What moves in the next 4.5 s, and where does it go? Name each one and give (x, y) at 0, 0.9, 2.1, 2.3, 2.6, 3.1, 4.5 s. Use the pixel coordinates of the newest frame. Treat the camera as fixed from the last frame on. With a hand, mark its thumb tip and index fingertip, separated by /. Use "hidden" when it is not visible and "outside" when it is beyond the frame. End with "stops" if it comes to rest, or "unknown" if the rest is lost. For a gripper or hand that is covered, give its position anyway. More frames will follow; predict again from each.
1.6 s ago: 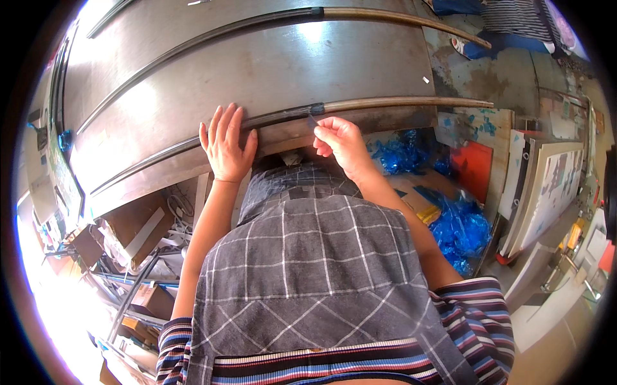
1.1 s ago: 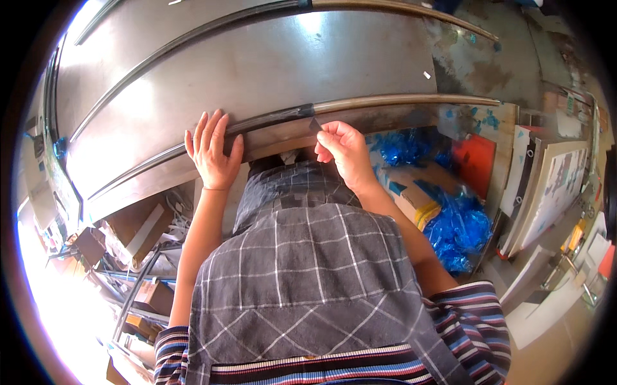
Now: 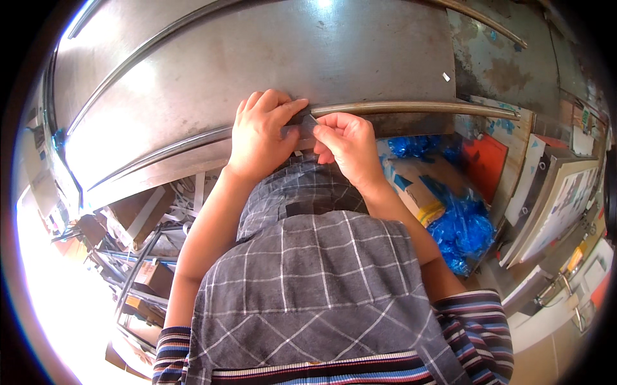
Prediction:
long metal rod with black sleeve: (297, 115) (279, 116) (242, 130) (239, 125) (243, 117) (258, 117) (246, 110)
small dark cutter blade: (308, 124) (311, 63) stops
left hand: (289, 131)/(304, 101) (272, 127)/(286, 104) (296, 75)/(275, 40) (279, 61)/(256, 31) (228, 41)/(204, 30) (245, 61)/(223, 45) (270, 138)/(245, 121)
right hand: (315, 126)/(313, 130) (407, 51)/(421, 39) (420, 59)/(436, 86) (414, 51)/(431, 78) (423, 55)/(433, 79) (416, 65)/(434, 88) (414, 55)/(440, 81)

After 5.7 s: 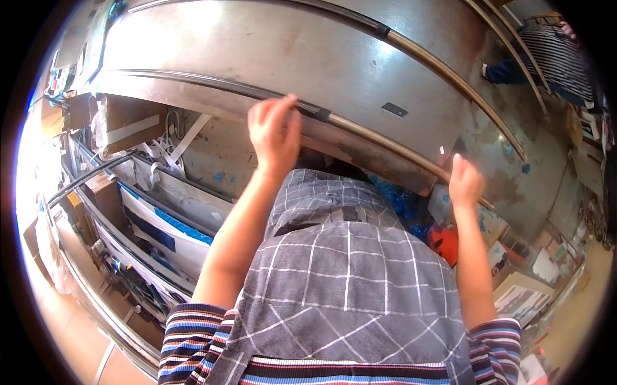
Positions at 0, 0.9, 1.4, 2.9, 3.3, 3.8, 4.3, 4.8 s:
long metal rod with black sleeve: (307, 108) (307, 99) (321, 127) (312, 108) (312, 107) (317, 110) (310, 115) (308, 115)
yellow sandpaper strip: hidden hidden hidden (297, 123) (284, 135) (260, 129) (273, 136) (284, 119)
left hand: (296, 112)/(294, 95) (249, 82)/(230, 65) (152, 55)/(150, 42) (296, 120)/(286, 127) (281, 118)/(272, 128) (259, 115)/(253, 128) (273, 119)/(264, 130) (281, 113)/(274, 127)
right hand: (457, 154)/(459, 172) (454, 148)/(455, 165) (469, 178)/(478, 177) (467, 167)/(467, 185) (468, 165)/(467, 184) (465, 165)/(469, 189) (465, 179)/(466, 191) (464, 174)/(466, 189)

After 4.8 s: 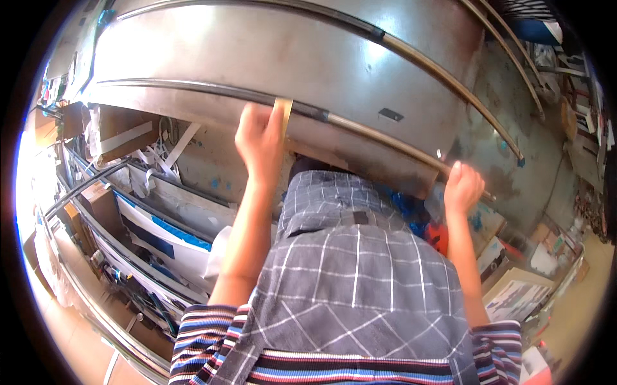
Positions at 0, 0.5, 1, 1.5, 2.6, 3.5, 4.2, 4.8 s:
long metal rod with black sleeve: (305, 110) (300, 107) (295, 107) (298, 103) (308, 105) (321, 106) stops
small dark cutter blade: (390, 115) (390, 115) (390, 115) (390, 115) (357, 104) (348, 101) (332, 113) (326, 111)
yellow sandpaper strip: (283, 114) (308, 119) (291, 136) (303, 102) (316, 147) (309, 132) (305, 132) (300, 132)
left hand: (281, 109)/(274, 122) (306, 112)/(297, 122) (289, 121)/(283, 135) (299, 104)/(291, 118) (322, 149)/(310, 125) (309, 138)/(305, 93) (306, 138)/(302, 93) (301, 139)/(297, 94)
right hand: (456, 159)/(459, 173) (455, 158)/(458, 174) (452, 154)/(455, 172) (453, 151)/(455, 170) (364, 115)/(369, 112) (347, 117)/(345, 121) (333, 126)/(332, 131) (328, 126)/(327, 131)

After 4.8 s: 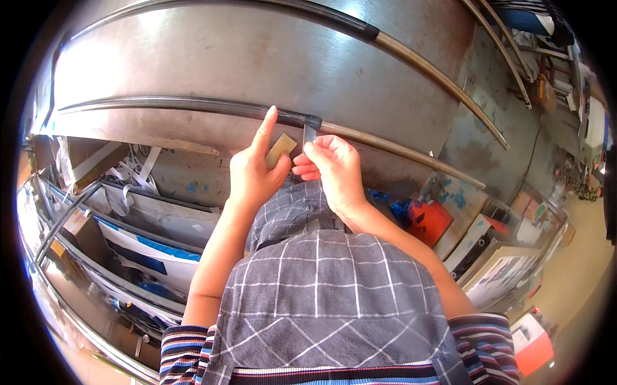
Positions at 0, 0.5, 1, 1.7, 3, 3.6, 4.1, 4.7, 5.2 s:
long metal rod with black sleeve: (295, 118) (294, 119) (290, 120) (284, 118) (276, 119) (272, 118) (267, 118) (255, 113) (240, 111)
small dark cutter blade: (309, 135) (311, 132) (306, 133) (302, 136) (311, 127) (307, 128) (318, 125) (252, 101) (252, 101)
yellow sandpaper strip: (281, 149) (279, 150) (275, 150) (270, 150) (262, 150) (258, 149) (258, 144) (279, 162) (249, 149)
left hand: (282, 156)/(273, 108) (280, 157)/(269, 109) (275, 157)/(266, 109) (271, 157)/(260, 109) (261, 156)/(249, 109) (257, 156)/(245, 109) (257, 153)/(249, 104) (274, 171)/(291, 126) (248, 156)/(240, 108)
right hand: (310, 141)/(309, 146) (309, 141)/(308, 145) (305, 140)/(304, 144) (302, 142)/(303, 147) (310, 132)/(310, 136) (307, 133)/(306, 138) (323, 129)/(321, 131) (431, 135)/(434, 152) (418, 129)/(423, 149)

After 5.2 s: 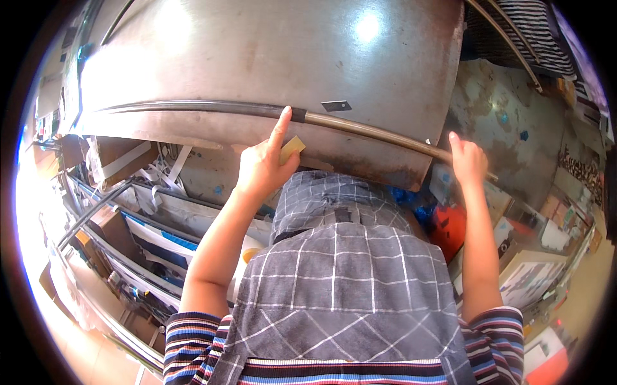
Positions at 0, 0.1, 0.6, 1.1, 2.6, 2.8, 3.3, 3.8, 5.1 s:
long metal rod with black sleeve: (281, 113) (281, 112) (277, 111) (273, 111) (250, 112) (251, 111) (250, 109) (252, 108) (258, 104)
yellow sandpaper strip: (291, 148) (292, 148) (323, 163) (314, 164) (212, 58) (212, 58) (214, 54) (241, 101) (260, 124)
left hand: (291, 154)/(284, 107) (291, 154)/(286, 107) (320, 168)/(318, 119) (307, 160)/(303, 116) (295, 170)/(288, 139) (278, 174)/(282, 166) (220, 43)/(207, 41) (242, 99)/(239, 100) (264, 115)/(257, 128)
right hand: (452, 132)/(457, 153) (451, 132)/(456, 153) (447, 130)/(454, 152) (444, 129)/(451, 151) (428, 125)/(435, 143) (430, 127)/(436, 144) (430, 123)/(435, 139) stops

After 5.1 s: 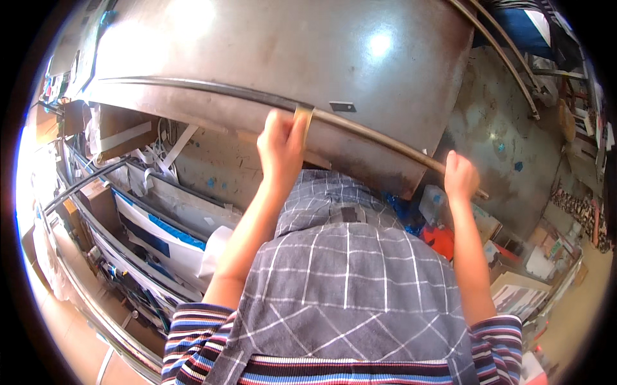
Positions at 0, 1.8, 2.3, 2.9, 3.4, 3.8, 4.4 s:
long metal rod with black sleeve: (289, 104) (293, 109) (287, 104) (286, 114) (286, 140) (281, 109) (286, 114)
yellow sandpaper strip: (303, 123) (280, 105) (271, 132) (290, 43) stops
left hand: (303, 115)/(293, 127) (280, 102)/(275, 114) (272, 117)/(264, 129) (315, 75)/(292, 45) (310, 89)/(290, 57) (249, 55)/(219, 45) (314, 76)/(298, 49)
right hand: (452, 151)/(451, 166) (454, 154)/(454, 167) (451, 152)/(451, 166) (447, 157)/(448, 171) (439, 171)/(443, 186) (443, 151)/(443, 165) (444, 155)/(445, 168)

